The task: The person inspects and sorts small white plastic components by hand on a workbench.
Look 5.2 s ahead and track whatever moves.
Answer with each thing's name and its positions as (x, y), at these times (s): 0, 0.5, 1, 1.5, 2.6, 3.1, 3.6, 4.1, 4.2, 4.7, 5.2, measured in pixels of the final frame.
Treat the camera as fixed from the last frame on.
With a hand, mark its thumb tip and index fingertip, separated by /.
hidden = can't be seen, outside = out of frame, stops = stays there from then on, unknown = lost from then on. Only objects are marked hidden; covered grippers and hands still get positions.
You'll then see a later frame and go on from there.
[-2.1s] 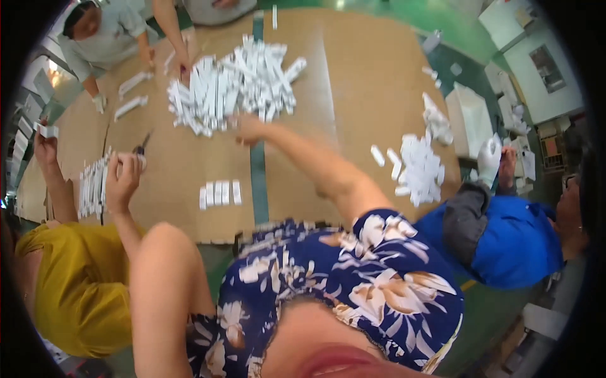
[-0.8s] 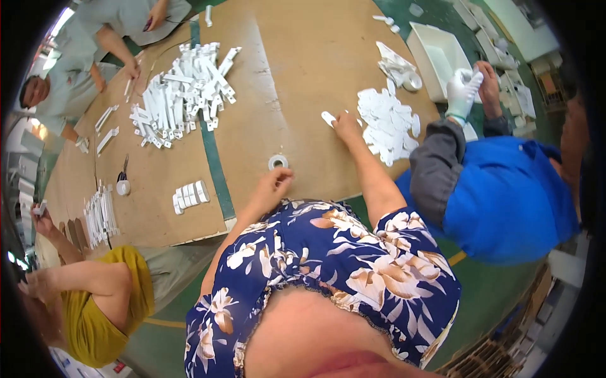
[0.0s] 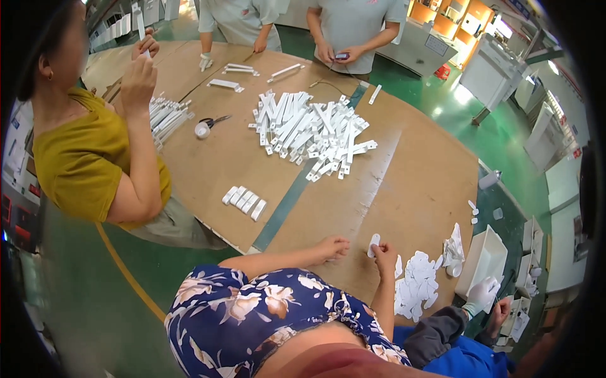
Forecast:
white oval plastic plate: (374, 245) (347, 239) (343, 240) (344, 250) hidden hidden hidden hidden hidden hidden hidden
white oval plastic plate: (397, 261) (397, 261) (397, 263) (373, 254) (328, 253) (345, 254) (345, 252) (346, 254) (346, 254) (347, 254) (342, 245)
white oval plastic plate: (393, 274) (393, 274) (393, 274) (393, 274) (390, 265) (357, 255) (357, 258) (356, 261) (357, 260) (360, 256) (371, 244)
left hand: (347, 245)/(349, 243) (342, 234)/(349, 237) (336, 222)/(353, 228) (340, 232)/(353, 240) (328, 234)/(340, 244) (345, 235)/(360, 247) (353, 258)/(352, 254) (353, 261)/(351, 257) (354, 261)/(352, 256) (356, 257)/(355, 254) (344, 228)/(353, 236)
right hand: (374, 246)/(376, 247) (343, 243)/(346, 244) (397, 267)/(402, 266) (378, 255)/(377, 255) (388, 270)/(387, 271) (360, 258)/(357, 255) (362, 253)/(365, 249) (385, 254)/(387, 252) (379, 255)/(380, 253) (368, 261)/(364, 262) (368, 257)/(364, 258)

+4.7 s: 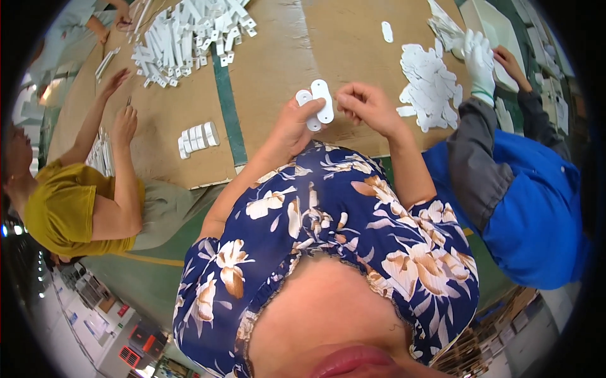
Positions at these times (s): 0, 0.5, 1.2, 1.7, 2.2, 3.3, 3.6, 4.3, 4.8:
white oval plastic plate: (308, 109) (296, 103) (295, 109) (292, 108) (286, 107) (273, 99) (258, 109) (258, 122) (258, 122)
white oval plastic plate: (322, 101) (317, 79) (321, 71) (324, 64) (312, 71) (294, 13) outside outside outside
left hand: (323, 102)/(321, 98) (283, 82)/(303, 81) (287, 91)/(300, 90) (286, 93)/(296, 90) (280, 92)/(292, 90) (276, 88)/(281, 84) (258, 97)/(261, 92) (256, 110)/(258, 111) (258, 110)/(259, 111)

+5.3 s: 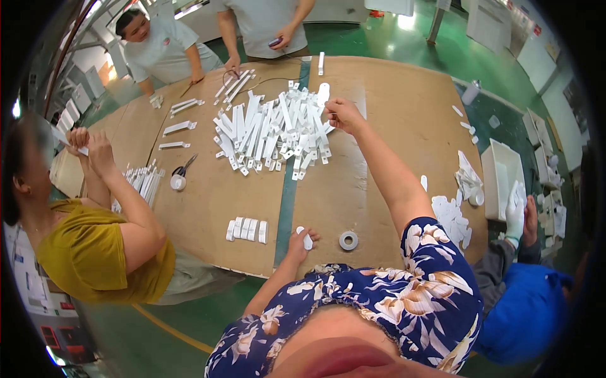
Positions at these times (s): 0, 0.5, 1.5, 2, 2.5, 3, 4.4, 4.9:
white oval plastic plate: (323, 95) (310, 91) (327, 83) (337, 83) (337, 86) (337, 88) (362, 163) (362, 174)
right hand: (326, 104)/(327, 106) (313, 99)/(314, 99) (333, 94)/(333, 99) (340, 95)/(339, 98) unknown

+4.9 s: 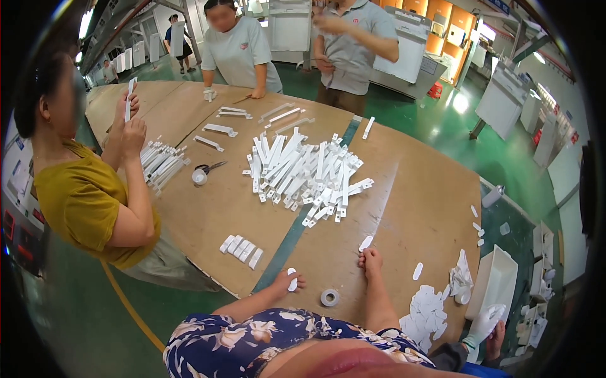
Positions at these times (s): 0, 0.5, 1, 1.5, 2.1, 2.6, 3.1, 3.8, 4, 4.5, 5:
white oval plastic plate: (293, 280) (293, 280) (294, 280) (295, 281) (288, 277) (288, 280) (288, 280) (288, 281) (287, 280) (290, 278) (345, 288)
white oval plastic plate: (365, 243) (367, 243) (367, 243) (366, 250) (359, 258) (351, 261) (344, 273) (343, 290) (345, 291) (359, 293) (362, 290)
left hand: (298, 273)/(300, 276) (299, 273)/(301, 275) (301, 273)/(302, 277) (301, 273)/(303, 277) (295, 270)/(296, 272) (296, 273)/(296, 274) (295, 273)/(296, 274) (295, 274)/(296, 275) (294, 273)/(295, 274) (298, 271)/(299, 272) (356, 289)/(356, 287)
right hand: (365, 249)/(363, 251) (365, 249)/(364, 252) (367, 248)/(366, 250) (367, 258)/(367, 261) (360, 269)/(358, 272) (353, 272)/(350, 273) (346, 283)/(344, 285) (346, 299)/(344, 302) (348, 302)/(345, 302) (359, 304)/(357, 305) (362, 304)/(359, 305)

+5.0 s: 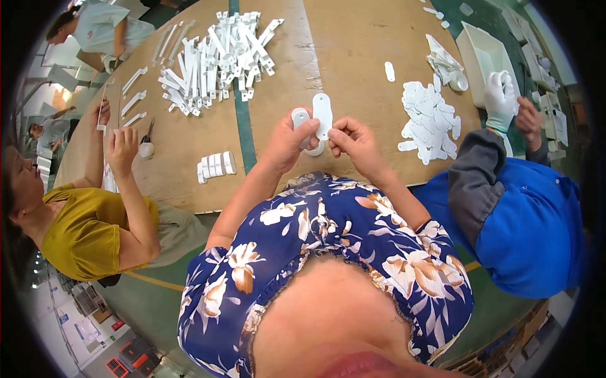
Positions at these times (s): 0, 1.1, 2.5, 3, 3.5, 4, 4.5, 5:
white oval plastic plate: (302, 126) (247, 172) (119, 158) (106, 162) (109, 162) (113, 159) (121, 156) (113, 163)
white oval plastic plate: (322, 116) (287, 156) (126, 131) (108, 139) (111, 142) (115, 139) (123, 136) (115, 144)
left hand: (314, 119)/(316, 118) (268, 176)/(267, 158) (119, 143)/(122, 142) (106, 146)/(109, 148) (108, 148)/(110, 149) (113, 145)/(115, 145) (120, 142)/(122, 142) (113, 150)/(117, 150)
right hand: (333, 132)/(332, 134) (321, 155)/(319, 157) (326, 143)/(326, 146) (324, 141)/(325, 144) (323, 140)/(325, 143) (320, 146)/(322, 149) (316, 163)/(317, 167) (316, 157)/(317, 161)

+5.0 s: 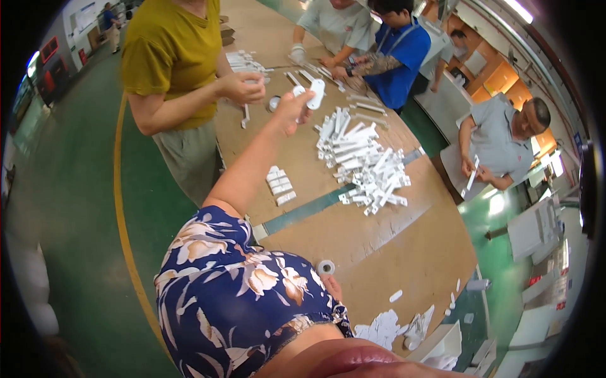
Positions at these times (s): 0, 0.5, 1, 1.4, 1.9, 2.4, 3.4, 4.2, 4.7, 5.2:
white oval plastic plate: hidden hidden hidden hidden hidden hidden (334, 254) (338, 231) (340, 233) hidden
white oval plastic plate: (299, 93) (299, 98) (325, 244) (317, 257) (313, 256) (307, 261) (329, 265) (336, 241) (338, 243) (421, 226)
white oval plastic plate: (315, 94) (315, 100) (330, 247) (321, 262) (323, 261) (395, 269) (437, 274) (437, 274) (436, 268) (453, 237)
left hand: (313, 94)/(311, 97) (313, 100)/(310, 102) (336, 244)/(331, 245) (326, 264)/(322, 265) (324, 260)/(320, 263) (316, 257)/(318, 263) (336, 260)/(336, 262) (341, 237)/(340, 237) (343, 239)/(342, 240) (428, 227)/(427, 228)
right hand: (323, 277)/(318, 279) (321, 279)/(316, 280) (338, 272)/(330, 272) (322, 275)/(319, 277) (327, 274)/(323, 277) (394, 276)/(390, 278) (391, 296)/(390, 298) (431, 284)/(429, 289) (432, 273)/(434, 274) (435, 249)/(444, 243)

